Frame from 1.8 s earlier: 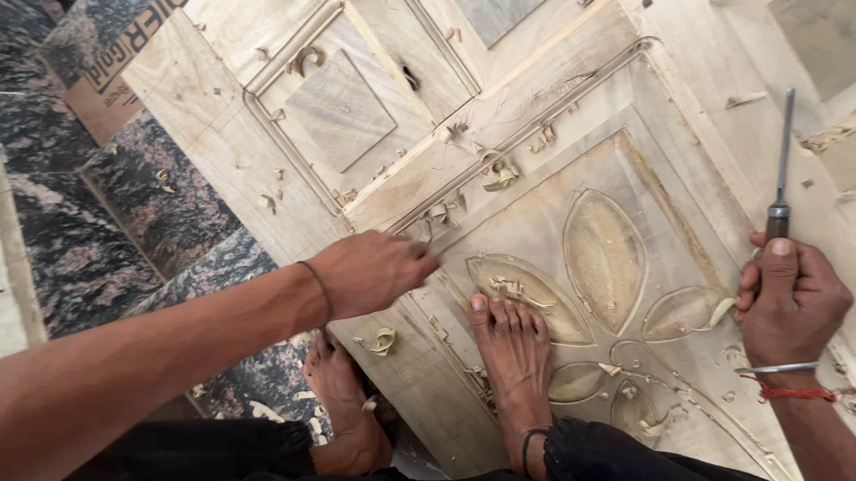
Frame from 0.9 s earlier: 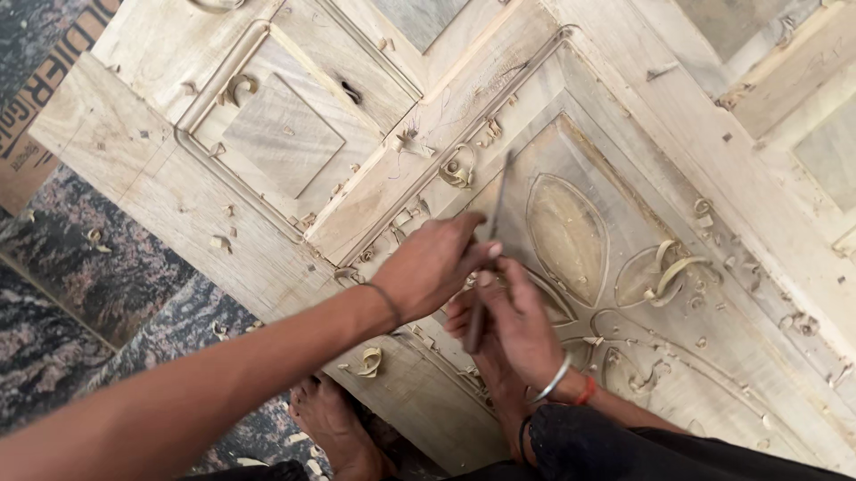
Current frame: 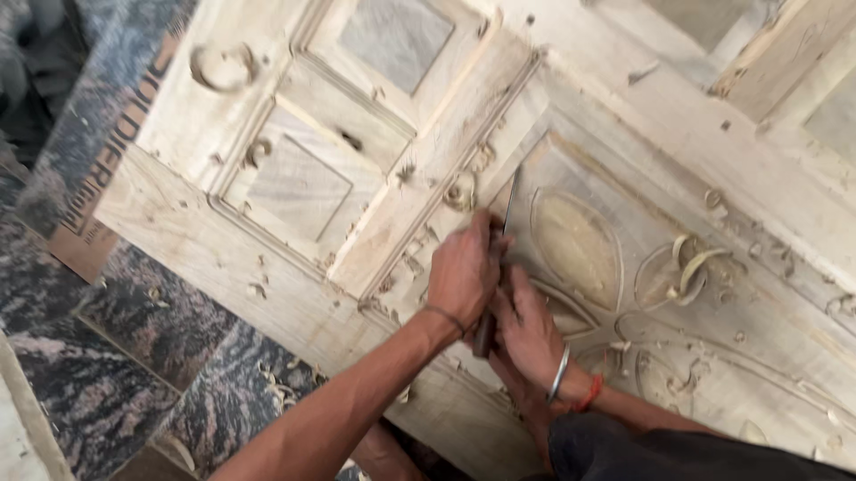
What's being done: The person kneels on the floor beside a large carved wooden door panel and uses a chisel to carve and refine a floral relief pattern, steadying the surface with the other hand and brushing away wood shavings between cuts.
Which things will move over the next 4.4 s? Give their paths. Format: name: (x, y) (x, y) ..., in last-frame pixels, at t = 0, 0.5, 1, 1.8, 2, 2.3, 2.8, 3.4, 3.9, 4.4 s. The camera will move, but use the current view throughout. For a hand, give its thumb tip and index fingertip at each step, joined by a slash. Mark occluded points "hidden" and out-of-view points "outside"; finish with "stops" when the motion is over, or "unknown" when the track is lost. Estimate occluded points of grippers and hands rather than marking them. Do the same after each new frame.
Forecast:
wooden-handled steel chisel: (499, 257) (512, 237) (522, 223) (528, 222) (528, 219) (529, 216) (532, 214) (534, 219) (535, 210) (600, 191)
left hand: (508, 228)/(496, 221) (514, 220)/(501, 216) (530, 203)/(517, 206) (532, 209)/(518, 215) (533, 198)/(521, 206) (535, 198)/(520, 204) (534, 197)/(523, 204) (539, 200)/(525, 207) (540, 200)/(526, 203) (507, 303)/(534, 278)
right hand: (492, 283)/(491, 268) (503, 272)/(498, 251) (518, 262)/(516, 238) (524, 264)/(518, 244) (524, 257)/(521, 237) (528, 260)/(524, 238) (528, 257)/(521, 239) (532, 256)/(523, 249) (533, 250)/(519, 235) (632, 223)/(616, 198)

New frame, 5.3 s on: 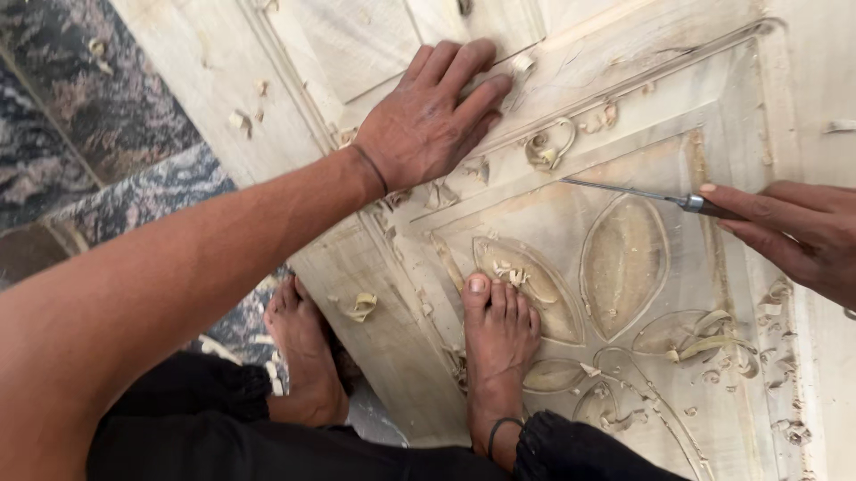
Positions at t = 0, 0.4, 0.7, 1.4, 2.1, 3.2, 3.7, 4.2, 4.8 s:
wooden-handled steel chisel: (677, 200) (633, 211) (650, 208) (573, 224) (562, 239) (649, 13) outside outside outside
left hand: (497, 118)/(504, 75) (496, 119)/(506, 77) (501, 117)/(509, 76) (506, 112)/(512, 74) (508, 113)/(516, 71) (471, 122)/(485, 70) (383, 125)/(398, 69) (389, 122)/(396, 68) (359, 95)/(345, 24)
right hand: (712, 235)/(688, 195) (687, 244)/(664, 205) (702, 242)/(678, 203) (632, 256)/(605, 218) (587, 263)/(564, 223) (670, 92)/(677, 47) unknown

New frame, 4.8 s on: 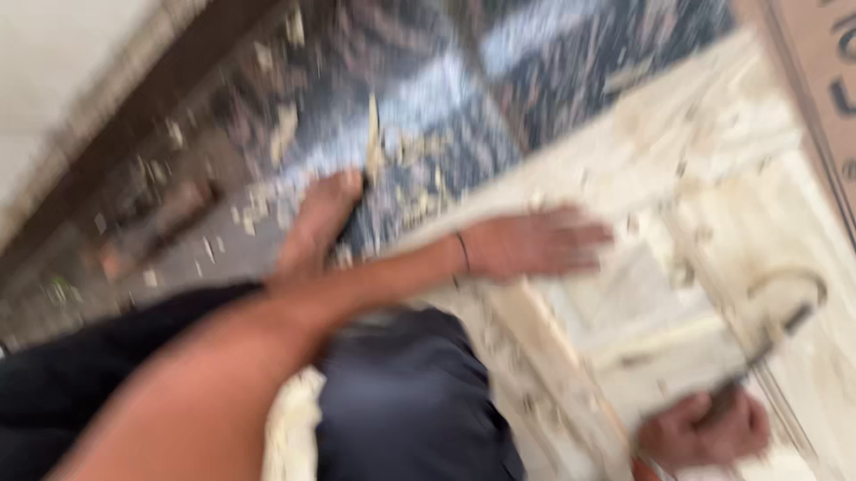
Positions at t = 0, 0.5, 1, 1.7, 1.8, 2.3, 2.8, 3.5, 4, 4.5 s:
wooden-handled steel chisel: (749, 367) (776, 357) hidden hidden hidden (375, 336) (527, 218) (586, 59) (564, 42) (517, 67)
left hand: (548, 254)/(601, 267) (356, 165)/(360, 171) (194, 206)/(187, 205) (380, 425)/(368, 408) (372, 403)/(361, 387) (264, 288)/(261, 266) (293, 284)/(292, 254) (452, 341)/(471, 323) (464, 327)/(469, 292) (434, 323)/(444, 303)
right hand: (708, 395)/(736, 394) (731, 385)/(768, 378) unknown

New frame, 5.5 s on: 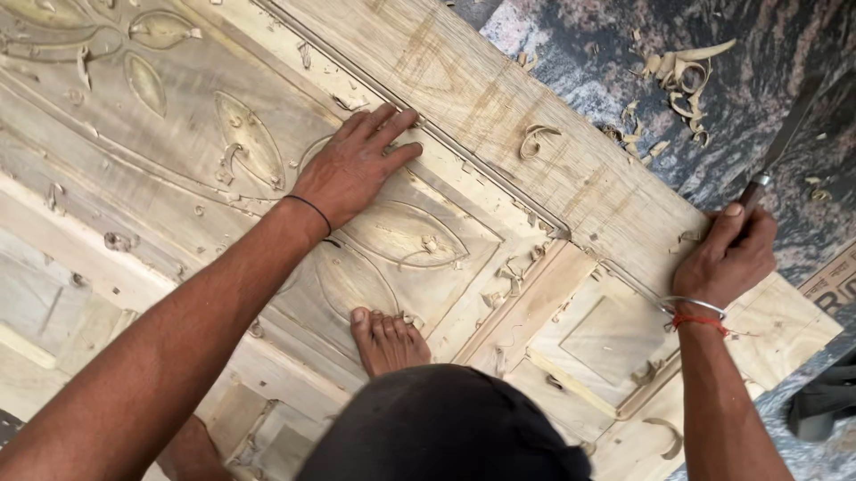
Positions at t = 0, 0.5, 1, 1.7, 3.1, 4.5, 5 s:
wooden-handled steel chisel: (765, 171) (713, 197) (524, 311) (532, 308) (524, 312) (517, 300) (517, 301)
left hand: (386, 165)/(415, 147) (380, 162)/(415, 144) (470, 305)/(484, 281) (509, 330)/(520, 284) (484, 327)/(492, 288) (415, 282)/(425, 250) (403, 269)/(414, 236)
right hand: (737, 214)/(728, 223) (684, 243)/(689, 231) (530, 351)/(537, 320) (539, 351)/(544, 319) (524, 343)/(530, 315) stops

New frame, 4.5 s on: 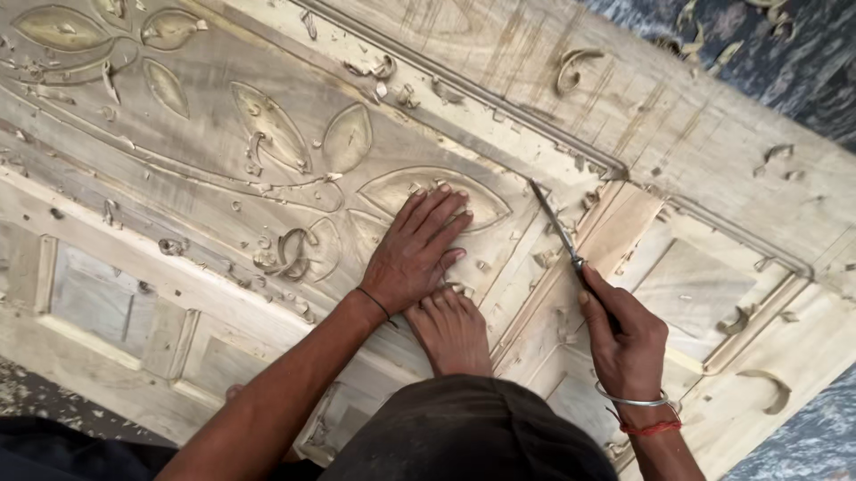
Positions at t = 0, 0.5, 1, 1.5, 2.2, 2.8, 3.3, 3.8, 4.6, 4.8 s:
wooden-handled steel chisel: (574, 255) (574, 256) (573, 259) (569, 254) (548, 242) (561, 255) (559, 249) (566, 255) (548, 249) (556, 252)
left hand: (460, 250)/(466, 214) (445, 239)/(453, 202) (441, 237)/(450, 201) (439, 235)/(446, 200) stops
right hand: (584, 297)/(588, 269) (583, 295)/(588, 267) (586, 295)/(591, 266) (576, 295)/(579, 271) (562, 289)/(566, 258) (567, 296)/(573, 267) (566, 290)/(570, 263) (572, 291)/(579, 264) (559, 291)/(562, 262) (564, 292)/(568, 266)

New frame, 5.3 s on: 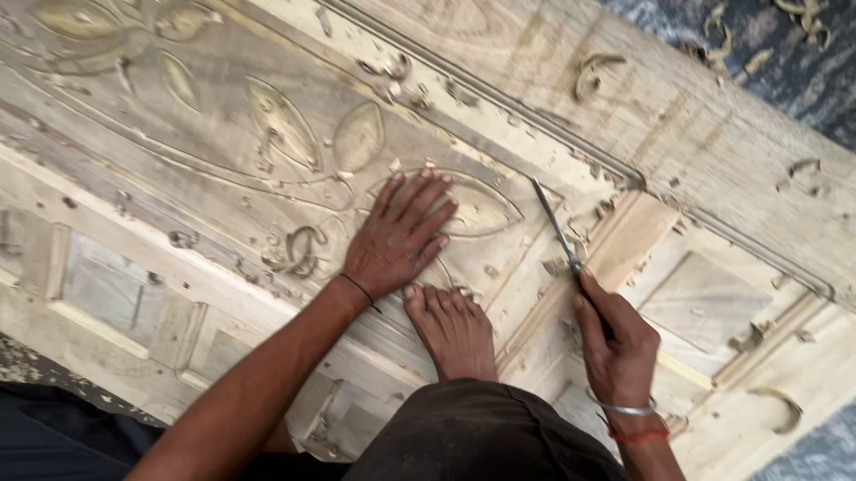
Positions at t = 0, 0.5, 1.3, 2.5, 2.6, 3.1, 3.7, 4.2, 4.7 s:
wooden-handled steel chisel: (574, 261) (559, 251) (558, 247) (568, 258) (550, 238) (545, 238) (550, 243) (549, 246) (509, 214)
right hand: (580, 298)/(586, 270) (569, 294)/(573, 265) (566, 289)/(571, 259) (566, 287)/(571, 258) (563, 287)/(567, 259) (561, 284)/(564, 255) (559, 285)/(563, 256) (554, 277)/(561, 246) (531, 260)/(532, 229)

